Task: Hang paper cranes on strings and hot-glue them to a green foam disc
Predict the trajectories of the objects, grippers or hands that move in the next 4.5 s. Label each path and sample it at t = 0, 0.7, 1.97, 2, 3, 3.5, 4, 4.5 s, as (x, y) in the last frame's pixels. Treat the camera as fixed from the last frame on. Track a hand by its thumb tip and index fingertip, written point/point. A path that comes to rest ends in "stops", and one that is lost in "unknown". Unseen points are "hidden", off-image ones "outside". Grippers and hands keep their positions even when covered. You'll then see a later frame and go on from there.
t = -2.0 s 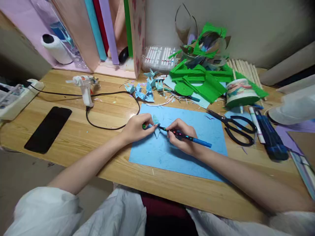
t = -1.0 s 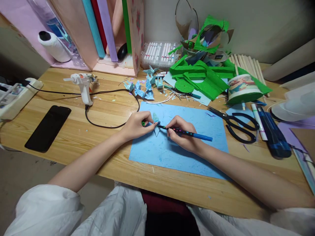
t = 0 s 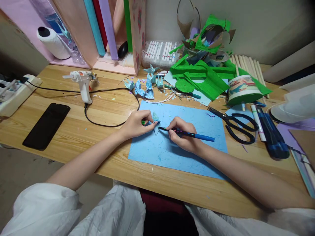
blue and black marker pen: (187, 134) (184, 135) (185, 135) (185, 135) (184, 138) (194, 134) (195, 122) (177, 82)
green marker cap: (144, 122) (144, 122) (144, 123) (144, 123) (144, 123) (144, 122) (129, 105) (130, 104)
light blue-green paper crane: (156, 122) (156, 122) (156, 122) (156, 122) (156, 122) (156, 124) (141, 101) (135, 78)
left hand: (157, 123)/(150, 125) (157, 124)/(149, 125) (158, 124)/(150, 125) (158, 124)/(150, 125) (157, 124)/(150, 125) (157, 123)/(150, 125) (141, 98)/(136, 105) (136, 73)/(132, 74)
right hand: (170, 132)/(169, 132) (168, 134)/(167, 134) (169, 134)/(167, 133) (169, 133)/(167, 133) (168, 137)/(168, 139) (175, 130)/(173, 129) (184, 112)/(177, 111) (166, 72)/(162, 72)

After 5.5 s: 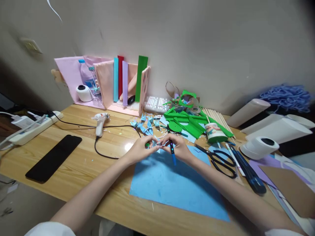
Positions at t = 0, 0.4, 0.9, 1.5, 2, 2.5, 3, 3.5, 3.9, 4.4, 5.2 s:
blue and black marker pen: (172, 147) (181, 156) (183, 166) (189, 167) (184, 171) (183, 172) (184, 172) (188, 171) (187, 173) stops
green marker cap: (148, 145) (151, 151) (150, 152) hidden hidden hidden hidden hidden hidden hidden hidden
pale mint paper crane: (157, 143) (159, 154) (158, 156) (159, 156) (160, 164) stops
left hand: (159, 146)/(158, 143) (161, 160)/(159, 153) (160, 160)/(158, 154) (159, 155)/(158, 157) (162, 159)/(158, 161) stops
right hand: (161, 148)/(163, 145) (172, 152)/(170, 149) (172, 164)/(170, 163) (177, 163)/(176, 163) (173, 168)/(170, 168) (171, 170)/(169, 170) (172, 169)/(171, 170) (176, 167)/(175, 170) (175, 170)/(173, 173) stops

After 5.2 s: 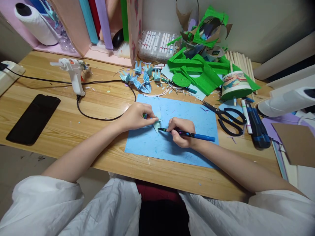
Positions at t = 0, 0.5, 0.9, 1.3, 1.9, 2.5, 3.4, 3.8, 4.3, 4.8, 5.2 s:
blue and black marker pen: (187, 134) (187, 134) (188, 134) (185, 136) (189, 116) (177, 120) (192, 116) (180, 122) (180, 123) (182, 121) (181, 120)
pale mint paper crane: (157, 124) (157, 124) (157, 124) (157, 124) (156, 122) (156, 117) stops
left hand: (159, 120)/(153, 122) (160, 120)/(154, 122) (159, 120)/(154, 122) (159, 121)/(154, 122) (157, 120)/(159, 120) (162, 128)/(163, 111) (152, 121)/(155, 114) (153, 124)/(155, 116) stops
right hand: (172, 132)/(171, 134) (172, 132)/(170, 133) (173, 132)/(172, 135) (171, 136)/(169, 138) (181, 113)/(174, 110) (164, 118)/(167, 117) (177, 116)/(171, 115) (167, 124)/(161, 123) (168, 125)/(162, 125) (168, 124)/(163, 124) (167, 123)/(162, 122)

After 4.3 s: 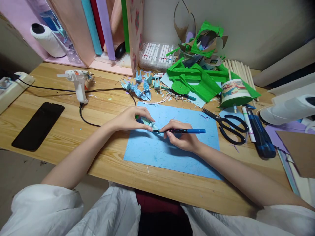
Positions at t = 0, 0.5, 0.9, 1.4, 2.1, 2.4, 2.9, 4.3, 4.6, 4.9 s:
blue and black marker pen: (179, 131) (181, 130) (180, 128) (182, 128) (181, 129) (184, 128) stops
right hand: (167, 133)/(161, 133) (167, 132)/(162, 132) (166, 131)/(161, 130) (168, 130)/(164, 131) (168, 131)/(163, 132) (169, 131)/(165, 133) (170, 130)/(165, 131) (170, 132)/(167, 135) stops

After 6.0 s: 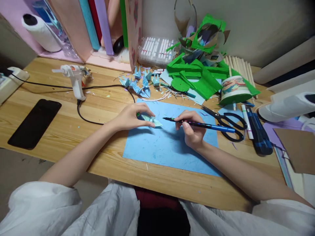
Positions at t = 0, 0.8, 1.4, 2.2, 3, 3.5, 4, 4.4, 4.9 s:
blue and black marker pen: (199, 125) (177, 131) (174, 152) (199, 109) (196, 105) stops
green marker cap: hidden hidden (150, 132) hidden hidden hidden (194, 92) stops
pale mint paper crane: (154, 122) (155, 124) (155, 124) (155, 124) (155, 124) (154, 81) hidden hidden hidden
blue patterned paper crane: (145, 92) (145, 92) (145, 92) (145, 92) (140, 93) (104, 100) (60, 110) (92, 111) (103, 112)
white hot glue gun: (75, 78) (75, 78) (75, 78) (75, 78) (75, 78) (75, 78) (74, 83) (119, 91) (127, 119)
left hand: (155, 127)/(155, 118) (152, 132)/(162, 103) (153, 138)/(166, 107) (134, 93)/(131, 88) (138, 88)/(137, 90) (92, 95)/(97, 97) (40, 110)/(48, 110) (78, 109)/(85, 108) (95, 111)/(99, 110)
right hand: (182, 122)/(176, 121) (169, 131)/(165, 126) (163, 144)/(156, 142) (202, 110)/(192, 103) (148, 109)/(145, 102) (157, 90)/(155, 95) (65, 94)/(70, 91) (113, 106)/(115, 109) (127, 131)/(125, 130)

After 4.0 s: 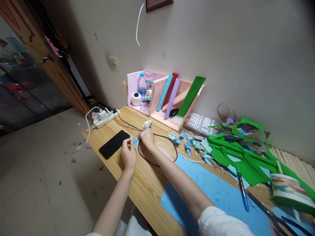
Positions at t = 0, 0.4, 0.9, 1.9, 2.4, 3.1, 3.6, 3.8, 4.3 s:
blue patterned paper crane: (136, 142) (150, 149) (157, 152) (160, 153) (160, 152) (140, 144) (174, 161) (187, 167) (189, 170)
white hot glue gun: (146, 127) (179, 148) (176, 169) (177, 168) (177, 168) (147, 122) stops
left hand: (132, 140)/(132, 140) (149, 147)/(150, 147) (156, 152)/(157, 152) (159, 155)/(161, 154) (159, 154)/(160, 154) (137, 148)/(135, 145) (170, 162)/(170, 160) (184, 168)/(185, 168) (189, 167)/(189, 168)
right hand: (140, 132)/(142, 131) (174, 157)/(171, 158) (174, 179)/(170, 176) (175, 177)/(172, 178) (174, 177)/(171, 178) (140, 127)/(146, 124) (183, 150)/(181, 150) (203, 157)/(201, 158) (202, 158)/(199, 160)

